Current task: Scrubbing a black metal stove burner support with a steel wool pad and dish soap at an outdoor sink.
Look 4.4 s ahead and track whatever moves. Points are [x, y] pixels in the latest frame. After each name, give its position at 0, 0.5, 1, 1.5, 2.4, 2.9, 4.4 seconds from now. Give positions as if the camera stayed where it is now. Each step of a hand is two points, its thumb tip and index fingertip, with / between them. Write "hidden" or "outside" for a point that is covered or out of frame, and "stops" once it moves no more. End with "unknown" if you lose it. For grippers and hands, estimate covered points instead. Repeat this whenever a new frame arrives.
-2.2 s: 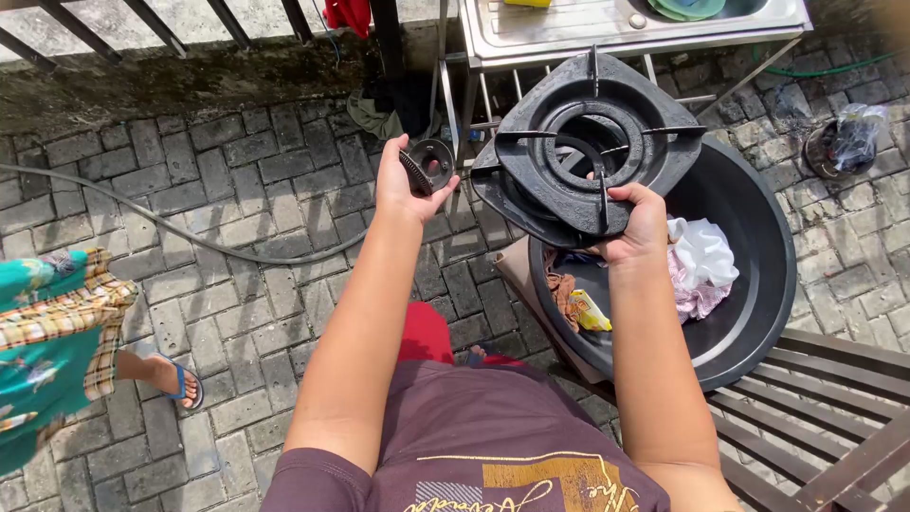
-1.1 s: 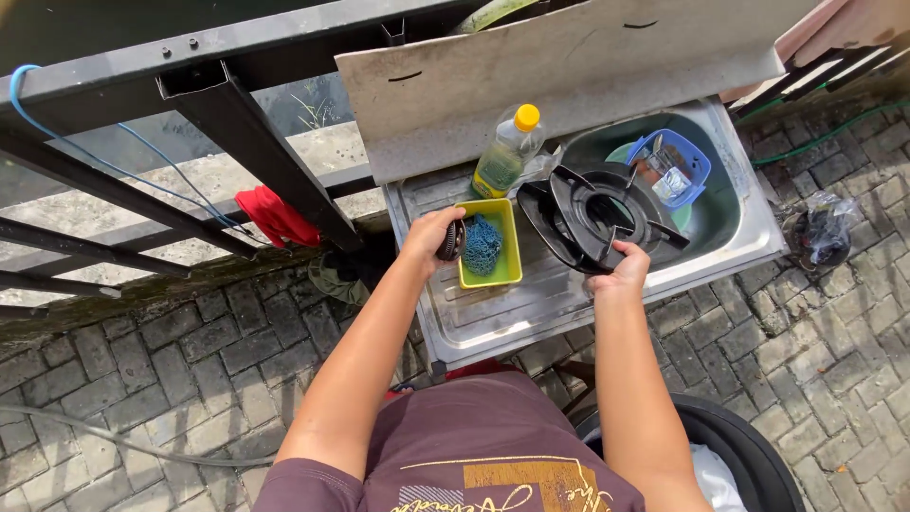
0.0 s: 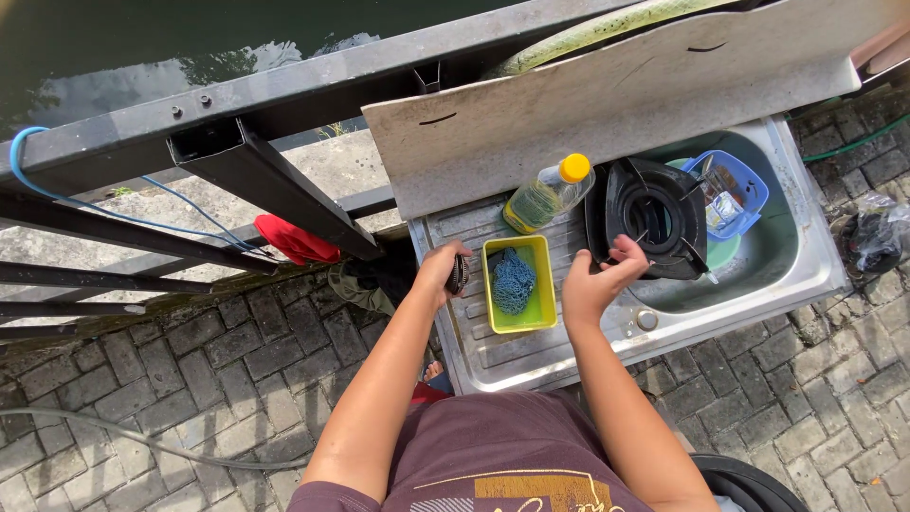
small round black burner cap: [456, 273] [453, 271] [463, 282] [481, 292] [561, 283] hidden [567, 283]
black metal stove burner support: [654, 218] [634, 283] stops
black metal stove burner support: [631, 220] [608, 286] stops
silver steel wool pad: hidden hidden hidden [518, 260] [609, 271] stops
left hand: [465, 247]/[468, 257] [451, 244]/[460, 252] [470, 256]/[482, 262] [493, 272]/[509, 243] [571, 259]/[566, 260] [572, 260]/[562, 258] [570, 263]/[585, 260]
right hand: [581, 254]/[613, 242] [502, 308]/[504, 270] [498, 307]/[498, 275] [546, 248]/[519, 236] [621, 252]/[604, 239] [606, 265]/[601, 250] [592, 272]/[601, 266]

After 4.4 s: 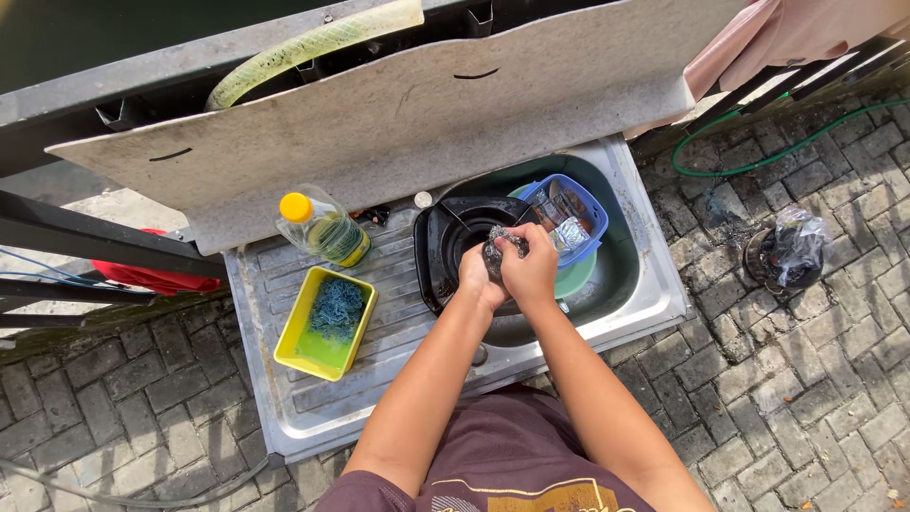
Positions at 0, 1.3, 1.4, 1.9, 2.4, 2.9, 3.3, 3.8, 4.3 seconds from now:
silver steel wool pad: [509, 242] [529, 231] [528, 234] [491, 246] [497, 237] [495, 243] [496, 242] [485, 223] [505, 218]
left hand: [493, 238]/[508, 235] [479, 214]/[498, 230] [491, 216]/[504, 226] [487, 225]/[511, 221] [481, 222]/[502, 205] [483, 221]/[506, 208] [486, 232]/[515, 217] [458, 217]/[479, 204] [400, 236]/[409, 231]
right hand: [493, 244]/[502, 238] [551, 216]/[539, 211] [549, 221]/[537, 212] [487, 258]/[486, 237] [498, 243]/[501, 231] [489, 231]/[495, 221] [483, 234]/[487, 226] [485, 209]/[489, 212] [521, 198]/[516, 203]

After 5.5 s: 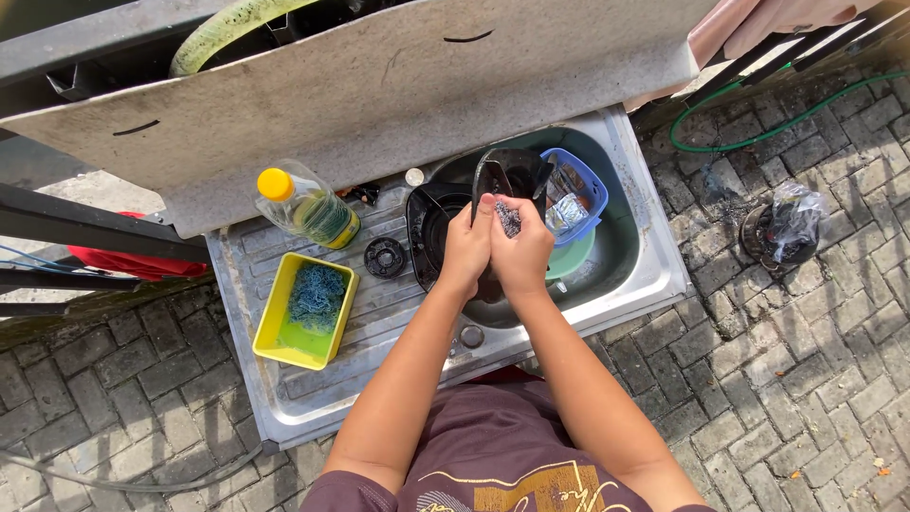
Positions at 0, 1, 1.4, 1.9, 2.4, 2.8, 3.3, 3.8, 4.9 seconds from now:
black metal stove burner support: [508, 206] [491, 223] [481, 228] [463, 207] [459, 202] [449, 183] [448, 198] [470, 193] [463, 186]
silver steel wool pad: [508, 218] [483, 197] [473, 203] [465, 253] [462, 245] [489, 266] [494, 250] [497, 261] [496, 247]
left hand: [488, 197]/[502, 212] [461, 196]/[491, 201] [410, 174]/[486, 193] [438, 194]/[469, 198] [429, 208]/[459, 199] [402, 172]/[448, 172] [422, 215]/[435, 196] [435, 223]/[455, 199] [430, 216]/[445, 190]
right hand: [490, 218]/[497, 205] [478, 217]/[479, 186] [468, 219]/[460, 192] [469, 263]/[468, 241] [457, 245]/[456, 226] [488, 279]/[484, 257] [499, 255]/[499, 237] [497, 260]/[498, 246] [495, 249]/[497, 236]

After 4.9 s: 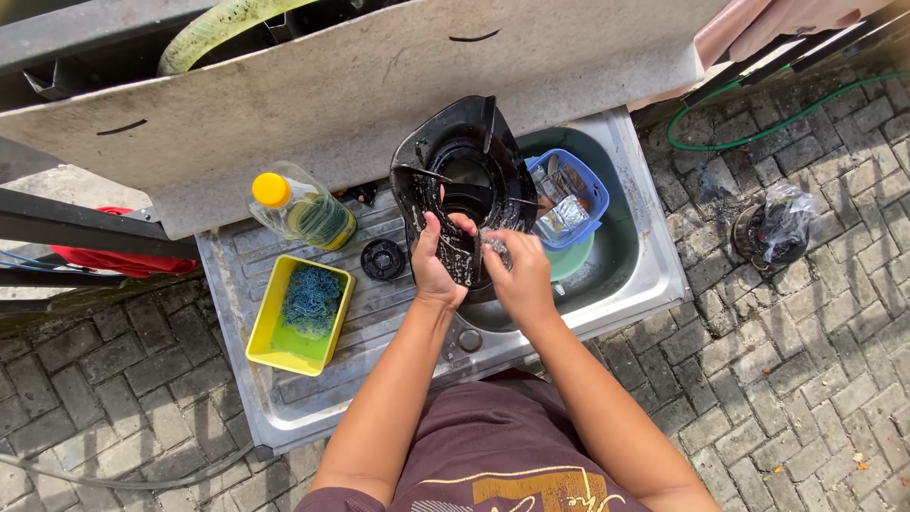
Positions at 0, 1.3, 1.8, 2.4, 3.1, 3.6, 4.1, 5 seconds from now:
black metal stove burner support: [464, 185] [454, 173] [469, 180] [472, 202] [468, 193] [482, 198] [468, 195] [455, 186]
silver steel wool pad: [495, 246] [487, 246] [507, 232] [559, 257] [539, 238] [530, 216] [494, 240] [490, 239]
left hand: [427, 213]/[443, 187] [408, 200]/[433, 170] [421, 207]/[448, 177] [422, 184]/[458, 184] [428, 217]/[465, 222] [453, 222]/[481, 225] [437, 217]/[458, 227] [419, 209]/[443, 226]
right hand: [493, 248]/[496, 234] [489, 261]/[486, 238] [498, 237]/[500, 218] [550, 248]/[556, 233] [525, 247]/[549, 228] [512, 226]/[517, 212] [493, 236]/[497, 224] [495, 240]/[498, 222]

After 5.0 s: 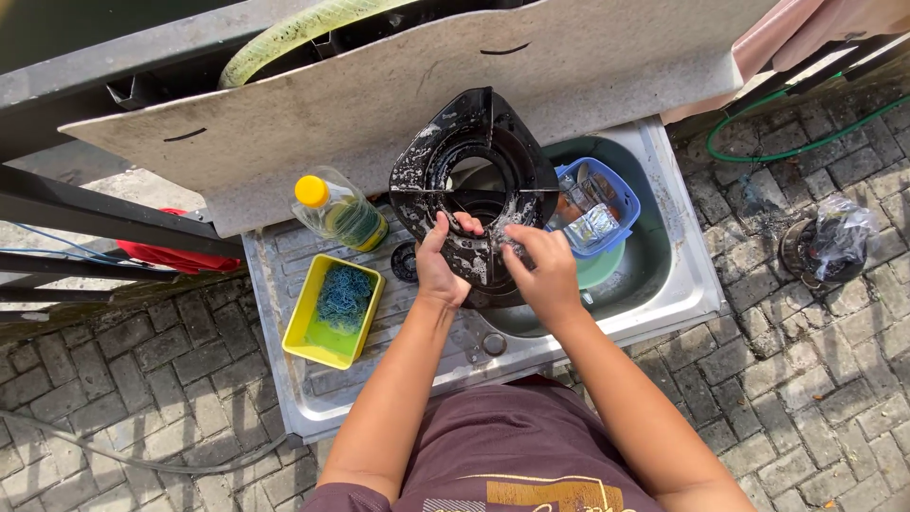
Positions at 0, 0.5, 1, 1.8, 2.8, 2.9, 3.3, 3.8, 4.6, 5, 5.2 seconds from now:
black metal stove burner support: [473, 188] [473, 181] [469, 186] [481, 180] [497, 179] [483, 179] [478, 178] [488, 185] [503, 191] [485, 182] [478, 176]
silver steel wool pad: [509, 239] [509, 256] [531, 216] [510, 248] [541, 207] [512, 247] [511, 239] [558, 208] [566, 220] [525, 231] [561, 216]
left hand: [439, 211]/[462, 227] [427, 205]/[459, 222] [423, 207]/[455, 227] [431, 199]/[462, 219] [467, 206]/[484, 223] [449, 205]/[471, 223] [437, 200]/[469, 219] [438, 203]/[470, 225] [448, 164]/[474, 177] [470, 207]/[495, 203] [435, 204]/[475, 207]
right hand: [513, 240]/[516, 222] [508, 255]/[514, 236] [531, 226]/[534, 207] [506, 247]/[506, 231] [532, 216]/[542, 203] [503, 245]/[510, 234] [500, 245]/[509, 232] [552, 221]/[552, 202] [551, 222]/[577, 189] [514, 227]/[535, 211] [533, 221]/[562, 199]

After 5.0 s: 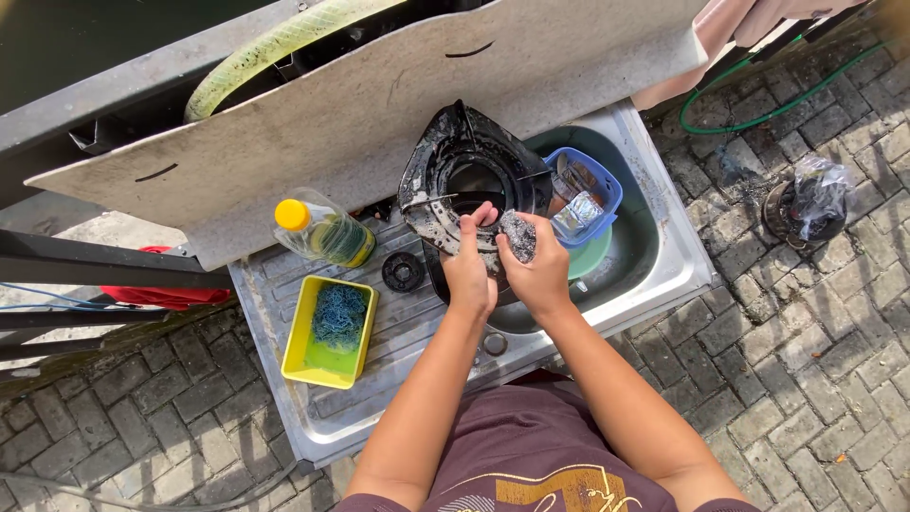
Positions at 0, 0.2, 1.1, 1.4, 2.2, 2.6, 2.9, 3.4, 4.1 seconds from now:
black metal stove burner support: [473, 189] [466, 185] [471, 188] [473, 202] [455, 185] [460, 191] [470, 190] [481, 193] [473, 195]
silver steel wool pad: [518, 235] [551, 217] [492, 241] [502, 242] [506, 254] [531, 231] [545, 219] [502, 248] [544, 219]
left hand: [462, 216]/[486, 209] [426, 215]/[466, 215] [439, 211]/[463, 223] [447, 222]/[463, 232] [410, 212]/[444, 224] [413, 213]/[444, 221] [423, 213]/[446, 216] [437, 217]/[463, 233] [431, 219]/[460, 240]
right hand: [506, 231]/[526, 213] [524, 224]/[550, 199] [494, 244]/[494, 232] [499, 236]/[504, 228] [504, 253]/[505, 231] [531, 230]/[535, 210] [541, 224]/[545, 205] [499, 263]/[500, 248] [543, 224]/[544, 206]

